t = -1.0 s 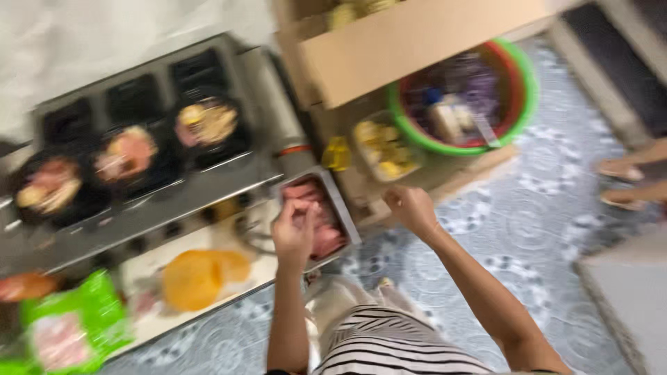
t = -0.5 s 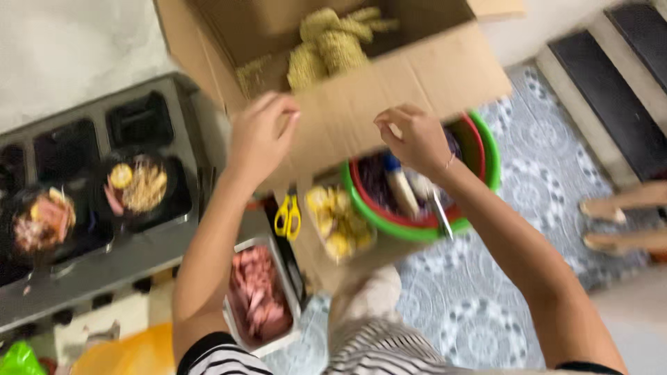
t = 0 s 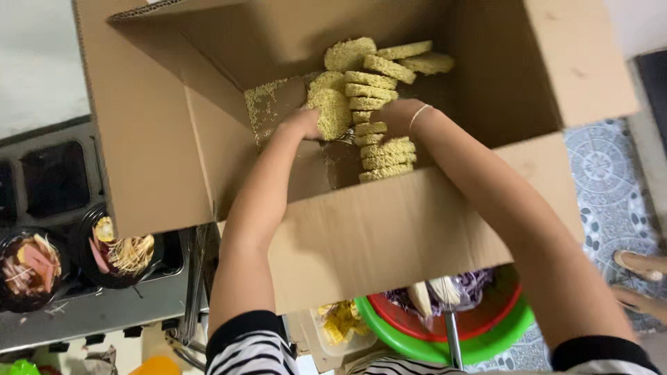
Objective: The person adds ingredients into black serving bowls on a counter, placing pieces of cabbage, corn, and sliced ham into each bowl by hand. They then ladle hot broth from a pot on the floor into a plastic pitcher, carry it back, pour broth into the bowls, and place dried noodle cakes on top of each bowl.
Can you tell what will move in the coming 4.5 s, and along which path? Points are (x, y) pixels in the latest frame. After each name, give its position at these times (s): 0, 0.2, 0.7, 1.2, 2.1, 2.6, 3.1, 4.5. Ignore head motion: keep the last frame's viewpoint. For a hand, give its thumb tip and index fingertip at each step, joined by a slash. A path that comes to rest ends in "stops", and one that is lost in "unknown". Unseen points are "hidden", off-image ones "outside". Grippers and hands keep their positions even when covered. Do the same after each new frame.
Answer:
round dried noodle cake: (350, 53) (350, 53) (350, 53) (344, 61) (354, 295) outside (144, 259) (130, 243)
round dried noodle cake: (329, 114) (329, 114) (328, 117) (334, 113) outside outside outside outside
left hand: (324, 136)/(319, 116) (333, 126)/(318, 80) (340, 117)/(312, 73) (328, 132)/(332, 96) outside/(219, 365) outside outside outside/(30, 344)
right hand: (381, 148)/(372, 123) (381, 161)/(370, 135) (384, 98)/(390, 99) (352, 66)/(343, 29) (401, 254)/(410, 239) (203, 371)/(212, 349) (147, 231)/(166, 216) outside

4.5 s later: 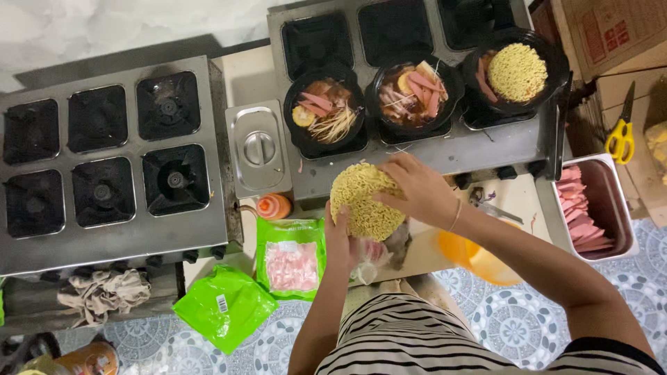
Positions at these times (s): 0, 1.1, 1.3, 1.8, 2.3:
round dried noodle cake: (368, 200) (424, 64) (413, 78) (414, 89) (415, 93)
round dried noodle cake: hidden (316, 206) (313, 206) (318, 201) (320, 107)
left hand: (343, 208)/(341, 194) (299, 224)/(292, 212) (295, 224)/(289, 212) (299, 218)/(296, 206) (320, 90)/(308, 77)
right hand: (375, 198)/(381, 167) (428, 70)/(436, 51) (420, 83)/(427, 74) (430, 108)/(410, 100) (454, 185)/(436, 170)

